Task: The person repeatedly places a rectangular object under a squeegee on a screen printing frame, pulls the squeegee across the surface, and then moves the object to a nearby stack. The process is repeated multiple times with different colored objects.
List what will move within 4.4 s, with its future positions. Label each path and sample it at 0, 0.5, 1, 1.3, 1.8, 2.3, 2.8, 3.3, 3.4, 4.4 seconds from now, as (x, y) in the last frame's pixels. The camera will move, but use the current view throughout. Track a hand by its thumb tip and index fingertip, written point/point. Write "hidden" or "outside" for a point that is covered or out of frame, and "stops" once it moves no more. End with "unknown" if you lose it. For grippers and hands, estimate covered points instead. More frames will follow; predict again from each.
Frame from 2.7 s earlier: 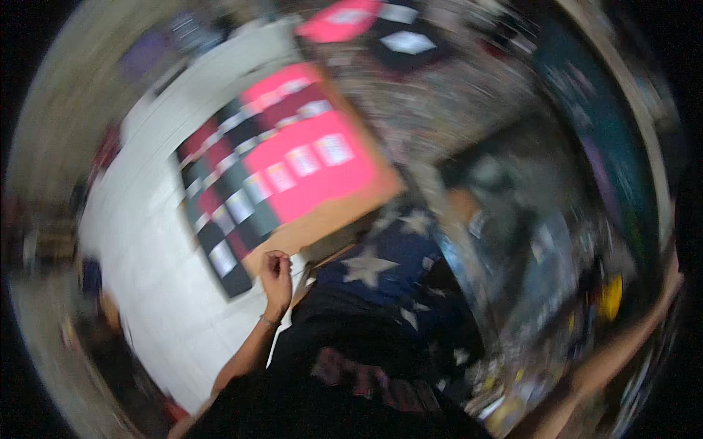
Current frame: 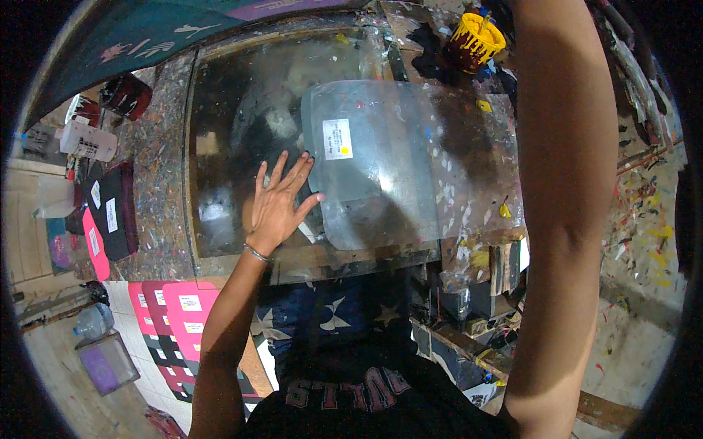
wooden screen printing frame with teal mesh: hidden hidden (179, 25) (242, 73) (259, 125) (258, 127) (261, 125) (246, 122) (238, 107) (182, 40)
small squeegee with yellow ink: hidden hidden hidden hidden (351, 187) (343, 180) (341, 117) (349, 183) (356, 133) hidden
clear plastic sheet with yellow dot: (406, 165) (406, 165) (424, 151) (427, 149) (433, 143) stops
grey fabric piece with white label: (342, 142) (342, 141) (341, 144) (341, 144) (341, 144) (341, 144) (341, 144) (341, 144) (341, 144) (341, 223)
left hand: (320, 198)/(311, 159) (321, 197)/(310, 158) (424, 193)/(424, 175) (238, 124)/(153, 66) (290, 227)/(272, 209) (292, 228)/(269, 210) (293, 229)/(271, 209) (285, 226)/(265, 199) (269, 195)/(232, 160) (347, 287)/(344, 261)

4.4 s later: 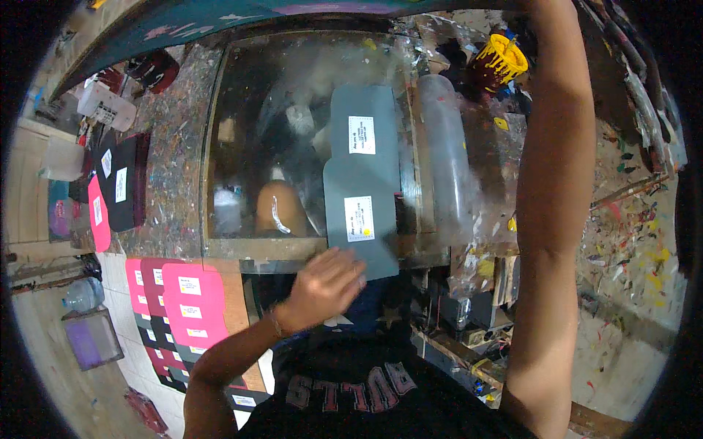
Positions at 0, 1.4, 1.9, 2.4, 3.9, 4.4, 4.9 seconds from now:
wooden screen printing frame with teal mesh: (242, 11) hidden hidden outside hidden hidden outside
clear plastic sheet with yellow dot: (450, 159) (450, 159) (450, 159) (450, 159) (450, 159) (450, 159) (434, 162)
grey fabric piece with white label: (360, 217) (247, 373) (253, 376) (241, 389) stops
left hand: (357, 282)/(357, 256) (279, 378)/(274, 378) (282, 380)/(279, 376) (262, 349)/(269, 348) (339, 192)/(333, 154) (338, 190)/(334, 152) (402, 197)/(405, 172)

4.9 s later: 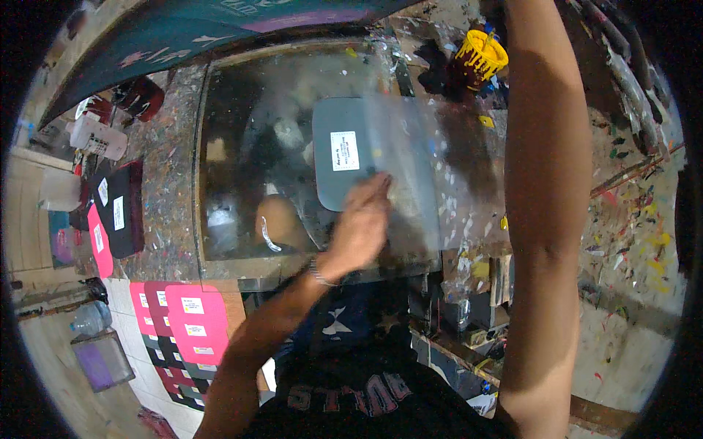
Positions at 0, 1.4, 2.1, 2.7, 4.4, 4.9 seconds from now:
wooden screen printing frame with teal mesh: (209, 24) (268, 138) (268, 133) (243, 49) hidden hidden
small squeegee with yellow ink: hidden (356, 165) (356, 194) hidden hidden hidden
clear plastic sheet with yellow dot: (417, 170) (432, 152) (432, 152) (440, 155) (414, 172) (414, 172)
grey fabric piece with white label: (346, 153) (346, 153) (346, 153) (346, 153) (221, 300) (249, 376)
left hand: (387, 209)/(389, 183) (300, 237)/(279, 218) (296, 237)/(278, 216) (461, 243)/(457, 215) (227, 319)/(222, 312) (279, 376)/(279, 373)

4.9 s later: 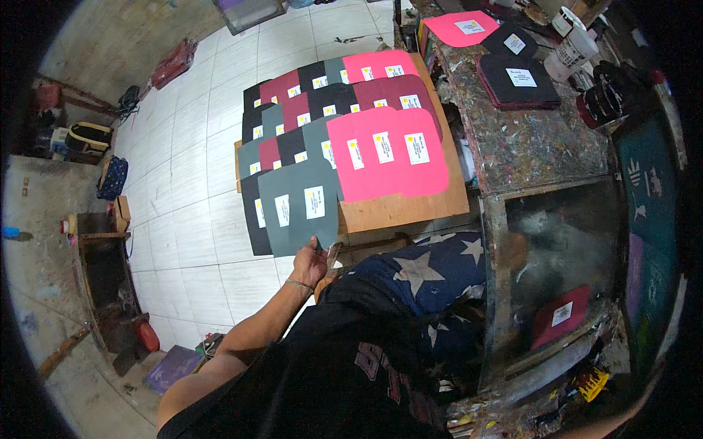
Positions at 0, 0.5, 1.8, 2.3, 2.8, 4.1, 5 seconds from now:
wooden screen printing frame with teal mesh: hidden (656, 243) hidden hidden hidden (582, 282) (581, 255)
clear plastic sheet with yellow dot: (555, 375) (555, 375) (555, 375) (555, 375) (548, 361) (528, 400) (528, 400)
grey fabric piece with white label: (313, 204) (470, 308) stops
left hand: (311, 235)/(313, 233) (387, 234)/(390, 235) (525, 299)/(548, 289) (524, 301)/(547, 289) (538, 349)/(547, 342) (525, 251)/(546, 246) (509, 289)/(527, 276)

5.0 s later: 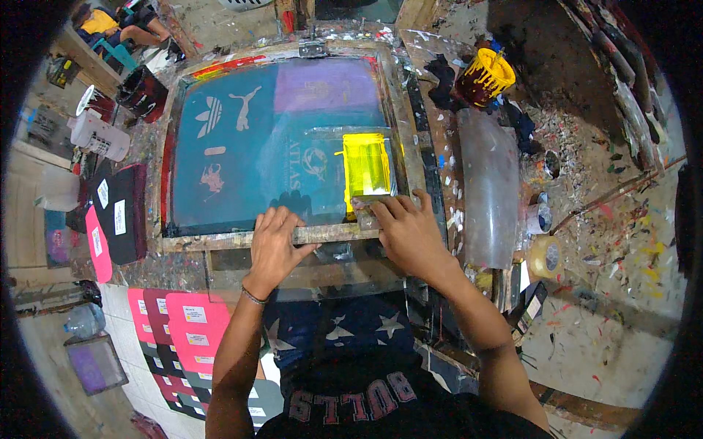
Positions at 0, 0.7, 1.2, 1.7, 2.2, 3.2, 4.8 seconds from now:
wooden screen printing frame with teal mesh: (280, 143) (279, 146) (277, 146) (276, 146) (276, 145) (279, 121) hidden
small squeegee with yellow ink: (371, 204) (368, 205) (359, 207) (368, 139) (367, 143) (389, 154) hidden
maroon fabric piece with white label: (356, 166) (356, 166) (356, 166) (356, 166) (356, 166) (356, 166) (271, 284)
left hand: (314, 247)/(298, 228) (313, 247)/(298, 227) (314, 247)/(299, 228) (313, 247)/(300, 228) (313, 248)/(299, 228) (299, 211)/(269, 180) (257, 286)/(249, 279)
right hand: (387, 231)/(377, 205) (383, 203)/(375, 190) (373, 206)/(366, 192) (368, 144)/(377, 130) (370, 144)/(365, 129) (363, 178)/(408, 150) unknown

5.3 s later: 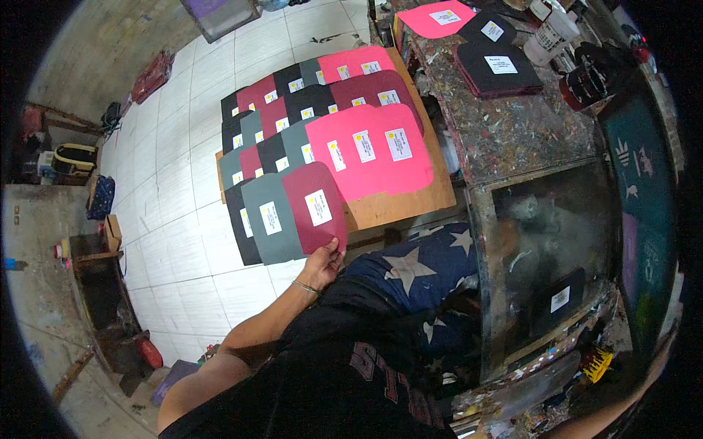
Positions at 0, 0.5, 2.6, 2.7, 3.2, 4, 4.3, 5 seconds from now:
clear plastic sheet with yellow dot: (533, 390) (533, 390) (533, 390) (533, 390) (533, 390) (533, 390) (536, 340) (561, 398)
left hand: (334, 238)/(332, 235) (358, 237)/(362, 241) (519, 291)/(543, 275) (519, 291)/(543, 275) (519, 292)/(542, 274) (528, 290)/(546, 280) (530, 341)/(547, 329) (536, 395)/(583, 377)

